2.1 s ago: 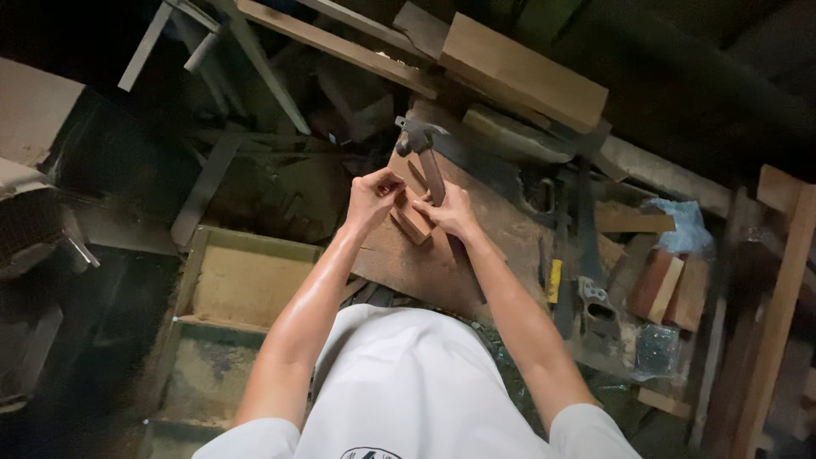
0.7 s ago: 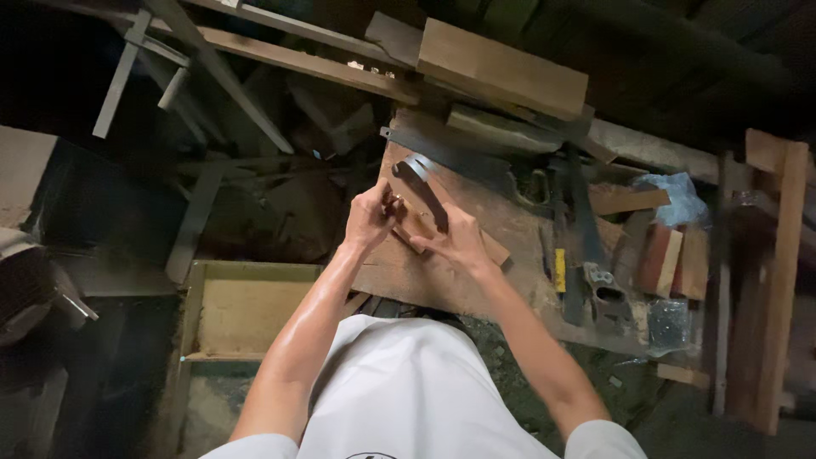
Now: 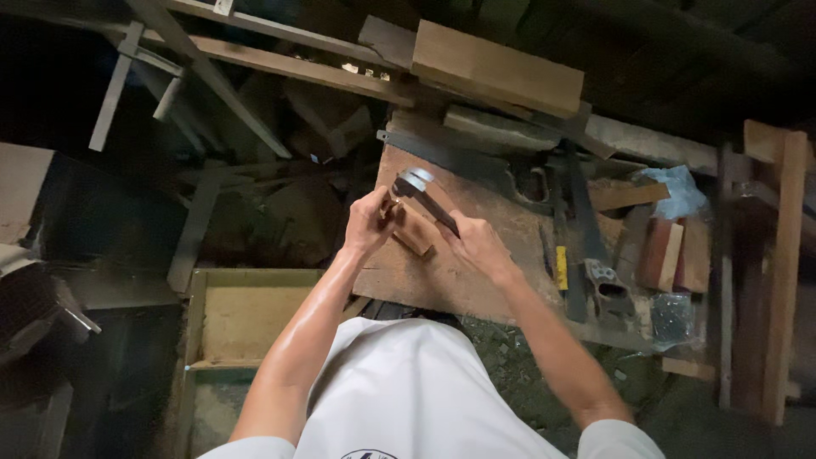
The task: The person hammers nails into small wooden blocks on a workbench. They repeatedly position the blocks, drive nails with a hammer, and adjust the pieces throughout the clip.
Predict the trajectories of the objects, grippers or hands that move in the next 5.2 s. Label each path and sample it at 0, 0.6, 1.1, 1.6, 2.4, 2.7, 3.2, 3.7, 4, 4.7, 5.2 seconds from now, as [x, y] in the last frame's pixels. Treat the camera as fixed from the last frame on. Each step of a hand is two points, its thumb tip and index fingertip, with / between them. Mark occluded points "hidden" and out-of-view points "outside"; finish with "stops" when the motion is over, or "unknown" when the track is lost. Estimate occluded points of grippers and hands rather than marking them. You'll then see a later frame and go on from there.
right hand: [444, 228]/[449, 221] [442, 232]/[452, 227] [443, 237]/[455, 235] [442, 235]/[452, 233] [414, 252]/[438, 218] [413, 245]/[423, 217] [411, 247]/[424, 227] [409, 244]/[422, 217] [409, 244]/[423, 220] [405, 239]/[421, 220] [441, 237]/[448, 229]

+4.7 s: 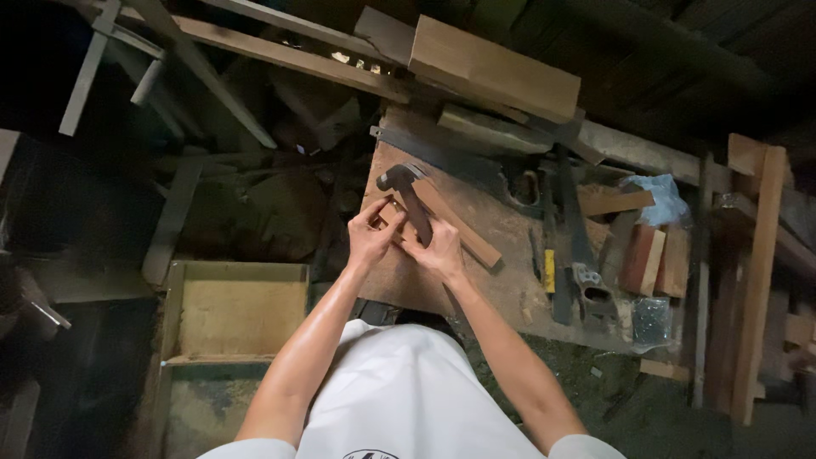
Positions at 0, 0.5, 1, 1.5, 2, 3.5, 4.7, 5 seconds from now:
claw hammer: [408, 195] [423, 210] [414, 209] [417, 209] [417, 213] [393, 195] [412, 196] [417, 194]
right hand: [399, 240]/[416, 222] [436, 240]/[443, 232] [430, 238]/[440, 230] [436, 238]/[442, 229] [433, 242]/[440, 234] [401, 209]/[408, 200] [413, 212]/[414, 197] [419, 209]/[420, 194]

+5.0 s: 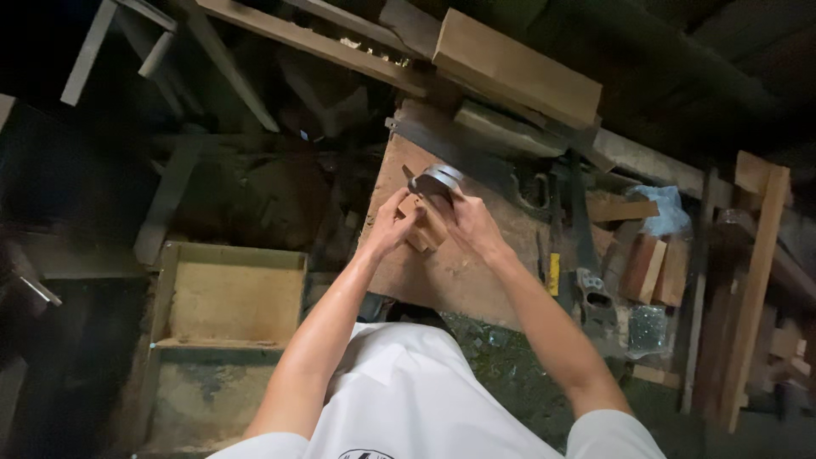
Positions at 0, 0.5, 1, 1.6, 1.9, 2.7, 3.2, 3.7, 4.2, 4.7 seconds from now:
claw hammer: [436, 186] [433, 181] [419, 191] [422, 189] [443, 185] [438, 192] [416, 182] [415, 181] [421, 180] [422, 175]
right hand: [438, 201]/[438, 186] [416, 210]/[428, 195] [419, 212]/[420, 198] [416, 206]/[423, 190] [435, 200]/[437, 185] [437, 205]/[439, 188] [408, 201]/[420, 184] [422, 202]/[420, 181] [411, 198]/[420, 177] [409, 199]/[421, 181]

